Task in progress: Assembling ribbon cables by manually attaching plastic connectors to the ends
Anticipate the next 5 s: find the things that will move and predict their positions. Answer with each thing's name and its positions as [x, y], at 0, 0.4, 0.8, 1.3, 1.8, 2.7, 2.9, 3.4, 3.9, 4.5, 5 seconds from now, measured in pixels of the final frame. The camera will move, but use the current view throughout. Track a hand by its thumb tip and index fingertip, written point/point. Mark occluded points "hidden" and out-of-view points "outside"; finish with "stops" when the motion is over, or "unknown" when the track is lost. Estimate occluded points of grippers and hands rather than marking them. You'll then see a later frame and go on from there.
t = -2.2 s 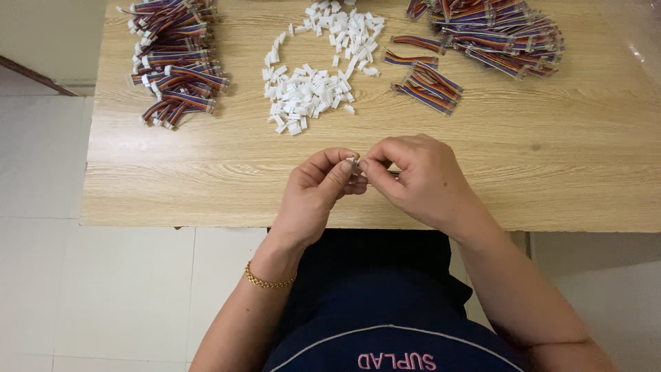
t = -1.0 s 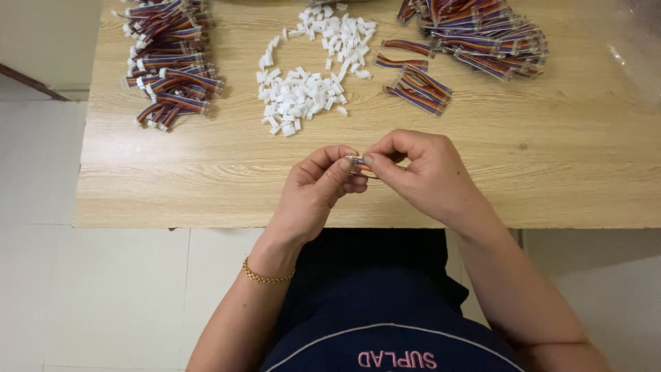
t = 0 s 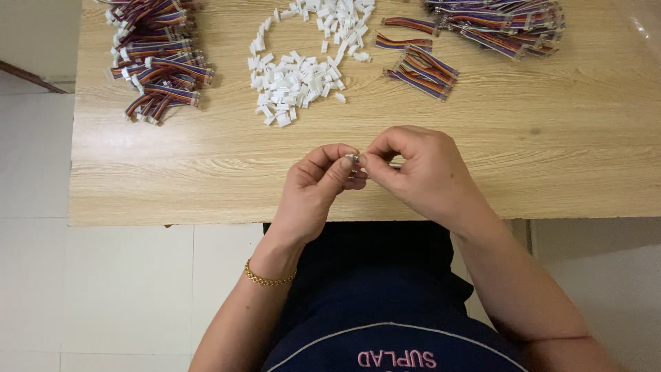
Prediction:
multicolored ribbon cable with white connector: [373, 164] [367, 164] [374, 166] [368, 165] [364, 164] [363, 167] [353, 135] [349, 128] [349, 129] [362, 135] [372, 137]
left hand: [349, 159]/[356, 153] [343, 161]/[351, 154] [354, 164]/[357, 155] [343, 162]/[348, 153] [340, 159]/[344, 152] [343, 162]/[346, 155] [322, 131]/[325, 121] [355, 144]/[358, 142] [359, 140]/[361, 148] [335, 134]/[339, 139] [350, 143]/[352, 140]
right hand: [367, 158]/[371, 163] [359, 161]/[358, 164] [366, 161]/[379, 170] [355, 163]/[371, 172] [356, 164]/[365, 175] [351, 159]/[367, 169] [363, 136]/[361, 138] [369, 138]/[370, 146] [370, 139]/[369, 148] [380, 135]/[381, 116] [363, 145]/[363, 148]

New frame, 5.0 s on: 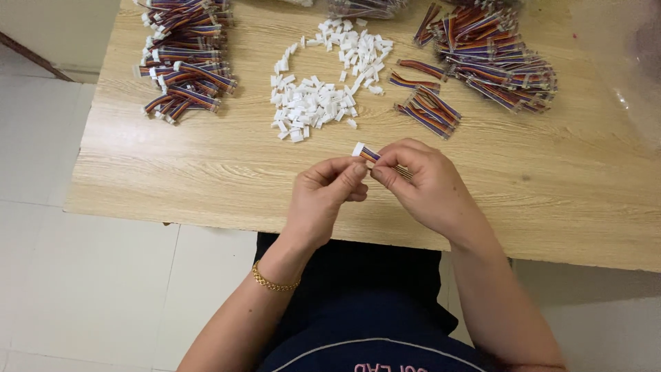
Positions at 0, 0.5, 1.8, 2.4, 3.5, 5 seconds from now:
multicolored ribbon cable with white connector: [383, 163] [382, 167] [377, 177] stops
left hand: [362, 166]/[363, 163] [353, 164]/[356, 166] [350, 172]/[355, 164] stops
right hand: [375, 169]/[375, 172] [371, 173]/[372, 175] [375, 184]/[381, 188] [377, 183]/[383, 190] [379, 182]/[387, 188] [369, 177]/[372, 184]

